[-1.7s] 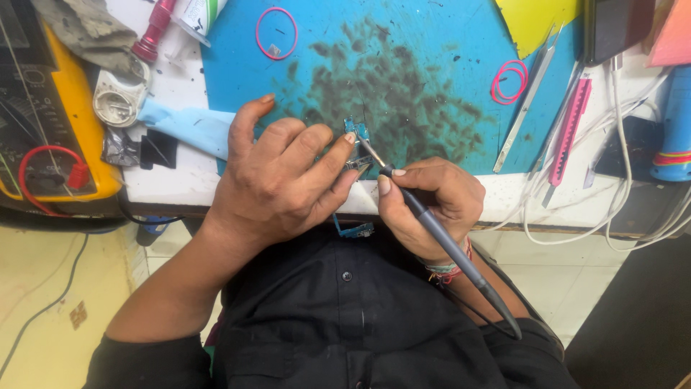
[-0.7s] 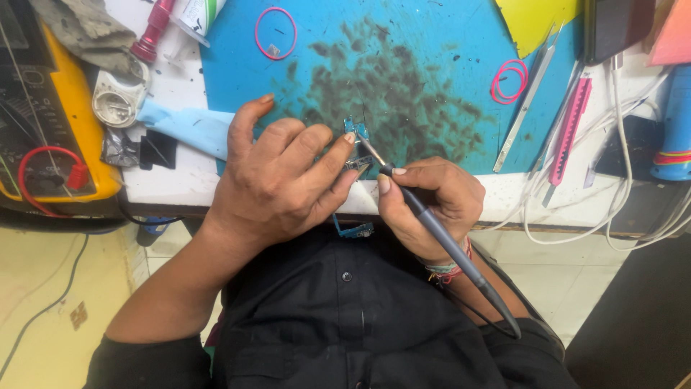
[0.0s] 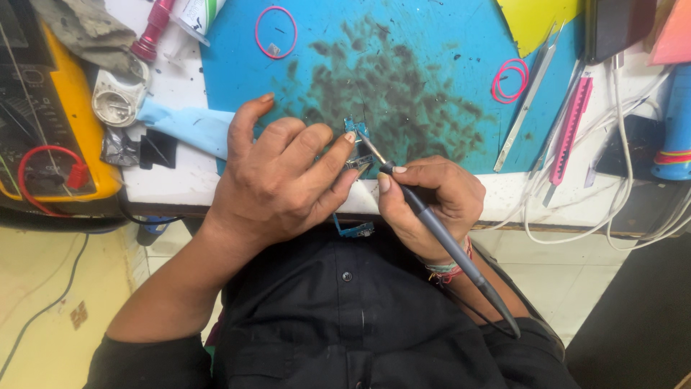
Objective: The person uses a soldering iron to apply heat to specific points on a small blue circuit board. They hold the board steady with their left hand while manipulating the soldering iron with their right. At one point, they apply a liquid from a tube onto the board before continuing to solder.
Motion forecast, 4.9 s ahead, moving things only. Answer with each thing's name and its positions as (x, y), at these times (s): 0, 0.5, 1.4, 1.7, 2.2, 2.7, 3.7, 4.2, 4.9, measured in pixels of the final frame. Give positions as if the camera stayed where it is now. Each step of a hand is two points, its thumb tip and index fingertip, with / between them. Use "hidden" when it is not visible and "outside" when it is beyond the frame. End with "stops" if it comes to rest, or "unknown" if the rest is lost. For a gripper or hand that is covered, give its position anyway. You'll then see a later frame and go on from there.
grey soldering iron: (434, 225) (432, 225) (450, 224) (450, 229) (453, 222) (430, 232) (427, 228) stops
small blue circuit board: (357, 152) (357, 153) (346, 149) (336, 147) (336, 132) (334, 120) stops
left hand: (354, 170)/(344, 136) (353, 169)/(344, 137) (337, 174)/(343, 138) (329, 174)/(321, 138) (337, 174)/(347, 144) (339, 161)/(345, 144) (341, 160)/(346, 140) stops
right hand: (383, 176)/(401, 174) (382, 175)/(402, 173) (412, 174)/(431, 167) (414, 175)/(433, 168) (414, 172)/(431, 166) (391, 177)/(408, 175) stops

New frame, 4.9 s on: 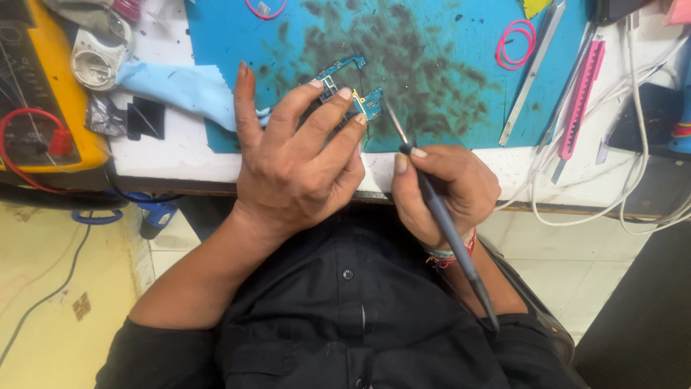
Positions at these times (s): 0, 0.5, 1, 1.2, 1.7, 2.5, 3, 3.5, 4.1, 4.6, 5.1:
grey soldering iron: (438, 211) (436, 212) (433, 212) (434, 212) (433, 212) (435, 212) (423, 210) (433, 210) stops
right hand: (401, 154)/(417, 155) (399, 157)/(416, 157) (398, 158)/(410, 156) (398, 159)/(411, 158) (398, 158)/(412, 157) (398, 159)/(411, 157) (390, 160)/(403, 158) (399, 158)/(418, 154) (398, 156)/(414, 154) stops

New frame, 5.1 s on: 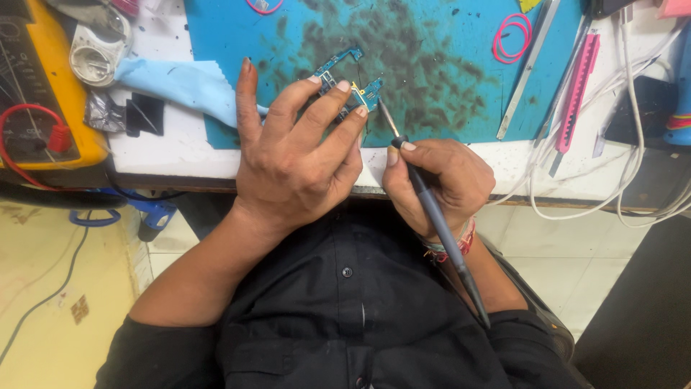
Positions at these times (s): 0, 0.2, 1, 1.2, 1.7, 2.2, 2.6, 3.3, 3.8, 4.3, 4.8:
grey soldering iron: (428, 202) (428, 202) (431, 202) (431, 203) (430, 202) (430, 202) (429, 201) (425, 203) (435, 202) (443, 196) (501, 108)
left hand: (349, 137)/(354, 117) (349, 137)/(354, 116) (349, 139)/(354, 117) (350, 138)/(355, 115) (351, 137)/(356, 116) (351, 137)/(356, 115) (351, 137)/(356, 115) (349, 138)/(356, 114) (354, 141)/(354, 104) (180, 17)/(162, 4) (257, 86)/(257, 66)
right hand: (396, 151)/(409, 149) (396, 152)/(410, 149) (397, 150)/(411, 148) (397, 150)/(411, 150) (397, 151)/(410, 149) (397, 151)/(411, 148) (395, 150)/(410, 148) (393, 149)/(408, 149) (400, 147)/(418, 141) (413, 150)/(421, 134) (504, 59)/(528, 43)

